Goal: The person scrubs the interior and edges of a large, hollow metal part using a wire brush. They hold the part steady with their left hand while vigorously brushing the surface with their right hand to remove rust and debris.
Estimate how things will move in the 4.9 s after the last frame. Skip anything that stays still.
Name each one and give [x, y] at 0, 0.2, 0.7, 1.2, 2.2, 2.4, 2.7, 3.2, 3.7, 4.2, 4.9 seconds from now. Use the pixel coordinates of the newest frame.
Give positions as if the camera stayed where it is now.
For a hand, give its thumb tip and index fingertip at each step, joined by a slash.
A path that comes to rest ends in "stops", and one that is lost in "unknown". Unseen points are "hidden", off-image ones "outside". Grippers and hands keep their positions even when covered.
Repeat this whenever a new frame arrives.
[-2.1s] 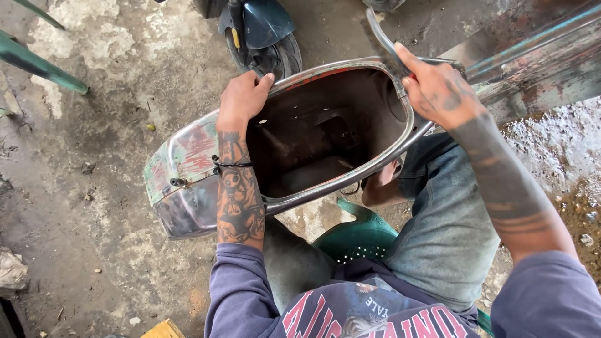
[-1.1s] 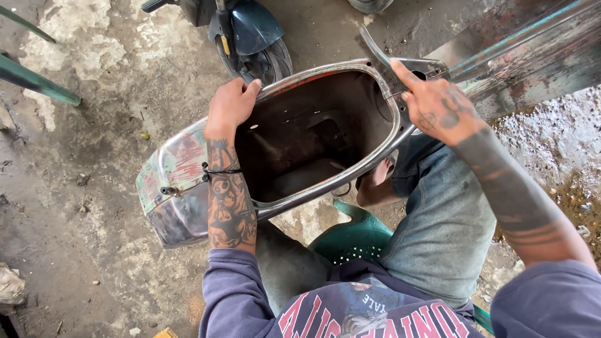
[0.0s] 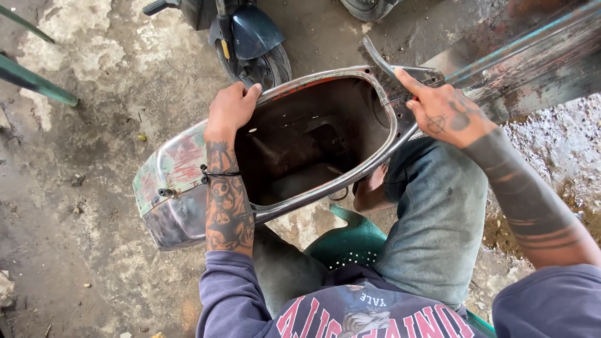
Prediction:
wire brush with red handle: [398, 76] [376, 55] [373, 63] [378, 67] [384, 80] [370, 62] [388, 82] [384, 81] [381, 76] [376, 74] [358, 69]
right hand: [413, 100]/[395, 65] [395, 79]/[375, 46] [390, 89]/[373, 55] [393, 93]/[379, 57] [401, 106]/[386, 71] [389, 87]/[373, 53] [404, 105]/[391, 70] [402, 108]/[388, 74] [392, 103]/[387, 68] [386, 101]/[379, 66] [368, 97]/[360, 63]

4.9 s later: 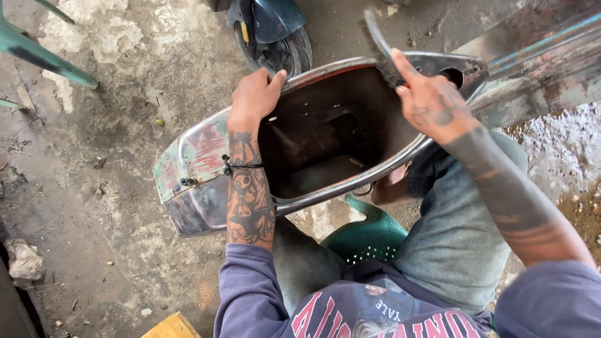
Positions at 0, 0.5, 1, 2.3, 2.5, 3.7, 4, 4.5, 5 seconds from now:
wire brush with red handle: [392, 58] [412, 61] [444, 60] [448, 101] [436, 85] [439, 47] [462, 113] [455, 17] [525, 19]
right hand: [401, 89]/[395, 51] [426, 92]/[415, 55] [453, 95]/[450, 58] [463, 132]/[453, 93] [450, 115]/[444, 77] [451, 82]/[443, 39] [480, 142]/[469, 103] [459, 38]/[449, 10] [519, 32]/[520, 22]

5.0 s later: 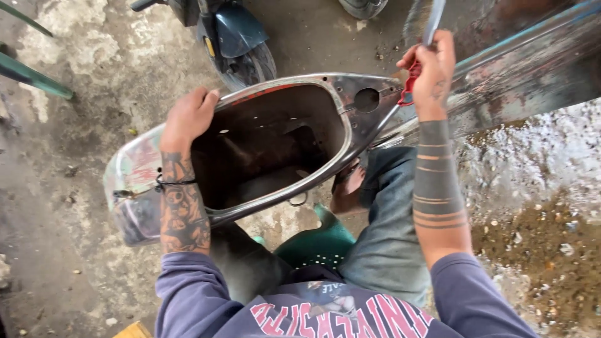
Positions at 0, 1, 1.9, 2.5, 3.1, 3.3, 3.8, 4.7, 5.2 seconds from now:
wire brush with red handle: [424, 39] [415, 36] [353, 96] [376, 83] [347, 113] [367, 83] [350, 112] [368, 88] [355, 98]
left hand: [216, 90]/[205, 109] [249, 77]/[252, 57] [230, 87]/[231, 95] stops
right hand: [421, 50]/[421, 42] [434, 44]/[423, 51] [354, 63]/[372, 77] [371, 62]/[388, 80] [341, 81]/[364, 90] [362, 59]/[385, 73] [343, 82]/[365, 91] [363, 60]/[382, 79] [352, 70]/[374, 85]

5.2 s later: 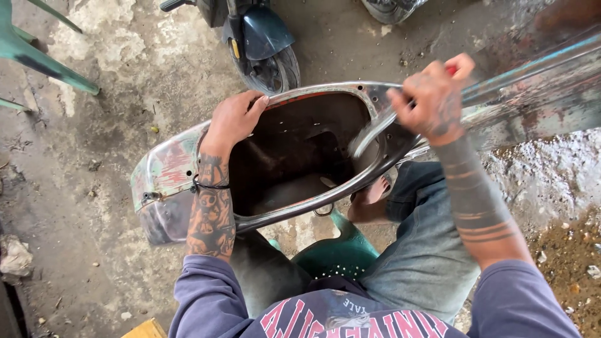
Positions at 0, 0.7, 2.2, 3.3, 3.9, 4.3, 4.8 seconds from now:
wire brush with red handle: [393, 113] [399, 104] [405, 95] [400, 102] [422, 92] [408, 89] [402, 95]
large hollow metal scooter body shell: [276, 160] [274, 159] [278, 158] [287, 152] stops
right hand: [392, 84]/[414, 100] [405, 74]/[419, 95] [416, 62]/[428, 86] [398, 80]/[414, 99] [429, 59]/[446, 89] [415, 60]/[433, 87] [414, 66]/[426, 90]

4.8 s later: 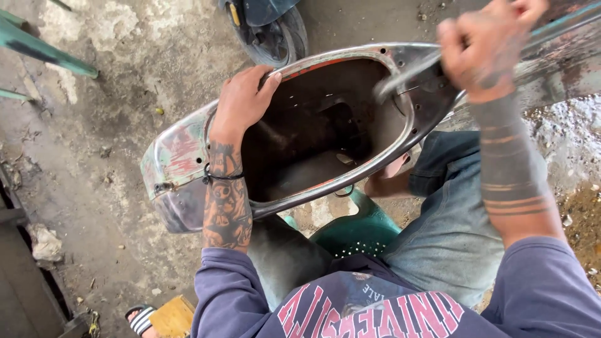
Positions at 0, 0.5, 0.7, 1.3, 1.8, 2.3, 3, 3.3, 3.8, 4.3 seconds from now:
wire brush with red handle: [430, 60] [406, 91] [453, 46] [406, 92] [441, 54] [416, 76] [443, 52] [443, 55] [408, 88] [423, 66]
right hand: [445, 24]/[459, 53] [419, 44]/[434, 66] [461, 7]/[474, 39] [423, 44]/[432, 69] [455, 18]/[466, 51] [427, 39]/[439, 57] [453, 19]/[467, 50] [452, 18]/[463, 42] [419, 51]/[435, 68] [439, 29]/[451, 52]

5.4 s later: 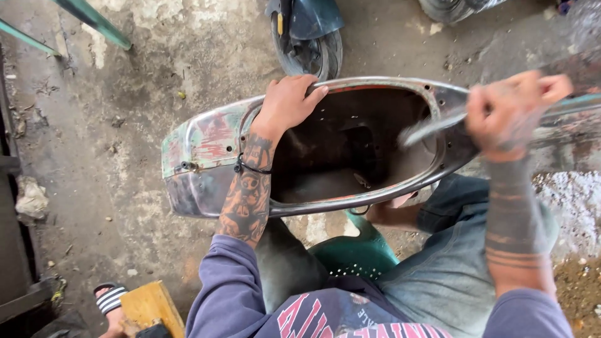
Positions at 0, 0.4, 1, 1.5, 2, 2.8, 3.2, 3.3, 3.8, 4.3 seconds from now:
wire brush with red handle: [460, 115] [479, 101] [455, 120] [467, 111] [491, 99] [454, 123] [451, 124] [469, 108] [472, 104] [539, 96]
right hand: [486, 83]/[490, 102] [506, 67]/[509, 89] [480, 89]/[488, 111] [494, 81]/[498, 104] [513, 72]/[514, 97] [477, 91]/[482, 110] [475, 94]/[478, 117] [498, 78]/[501, 102] [499, 76]/[500, 99] [574, 92]/[549, 97]

